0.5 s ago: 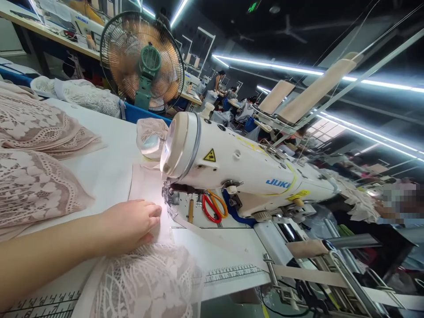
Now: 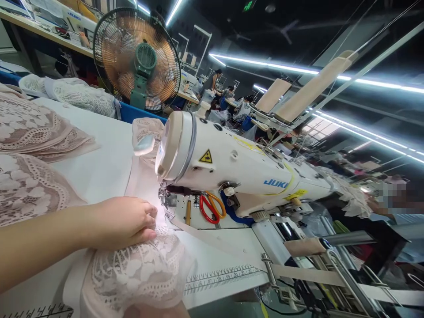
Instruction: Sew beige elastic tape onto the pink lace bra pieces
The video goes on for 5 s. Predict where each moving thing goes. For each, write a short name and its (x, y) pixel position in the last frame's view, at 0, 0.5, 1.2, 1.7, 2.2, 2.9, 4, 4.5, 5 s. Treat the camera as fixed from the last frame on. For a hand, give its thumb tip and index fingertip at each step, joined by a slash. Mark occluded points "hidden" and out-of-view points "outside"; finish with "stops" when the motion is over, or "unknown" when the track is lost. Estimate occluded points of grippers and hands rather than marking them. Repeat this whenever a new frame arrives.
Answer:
pink lace bra piece: (136, 261) (137, 256) (135, 245) (125, 247) (119, 245) (107, 262) (121, 237) (120, 223) (121, 230)

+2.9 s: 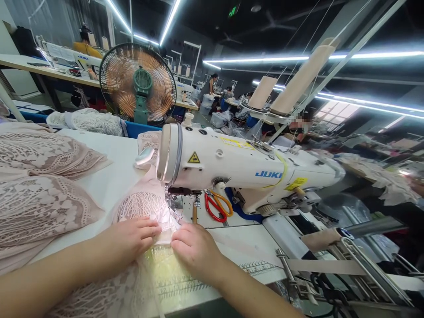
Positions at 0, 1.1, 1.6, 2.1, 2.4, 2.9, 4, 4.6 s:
pink lace bra piece: (126, 261) (136, 239) (134, 227) (135, 232) (129, 230) (138, 238) (145, 236) (145, 233)
left hand: (145, 246)/(156, 247) (152, 217)/(167, 220) (152, 200)/(165, 206) (153, 211)/(156, 215) (159, 204)/(152, 210) (144, 218)/(151, 218) (151, 212)/(157, 212) (154, 206)/(158, 206)
right hand: (176, 243)/(174, 249) (173, 237)/(171, 226) (174, 237)/(172, 229) (176, 235)/(172, 226) (173, 245)/(170, 220) (166, 246)/(169, 256) (171, 239)/(172, 240) (170, 235)/(169, 228)

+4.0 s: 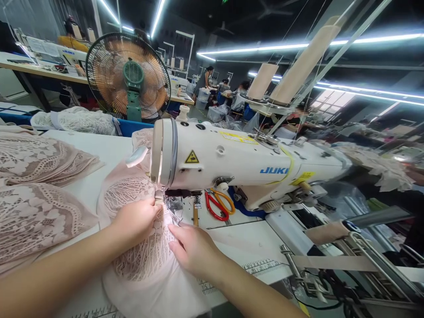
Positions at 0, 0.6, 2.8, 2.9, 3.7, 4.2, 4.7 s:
pink lace bra piece: (142, 243) (143, 239) (152, 229) (153, 236) (145, 202) (143, 194) (140, 185)
right hand: (171, 244)/(172, 245) (170, 239)/(168, 232) (187, 257)/(170, 223) (192, 262)/(175, 242) (194, 267)/(186, 268) (189, 254)/(176, 246) (178, 244)/(169, 222)

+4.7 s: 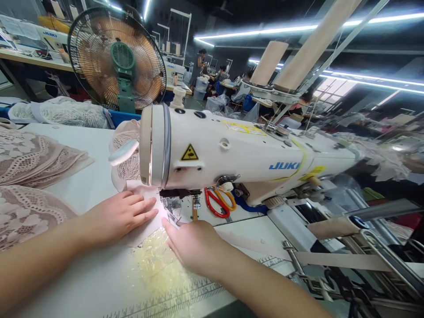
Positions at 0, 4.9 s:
left hand: (139, 215)/(155, 214) (96, 280)/(101, 258)
right hand: (176, 245)/(166, 221) outside

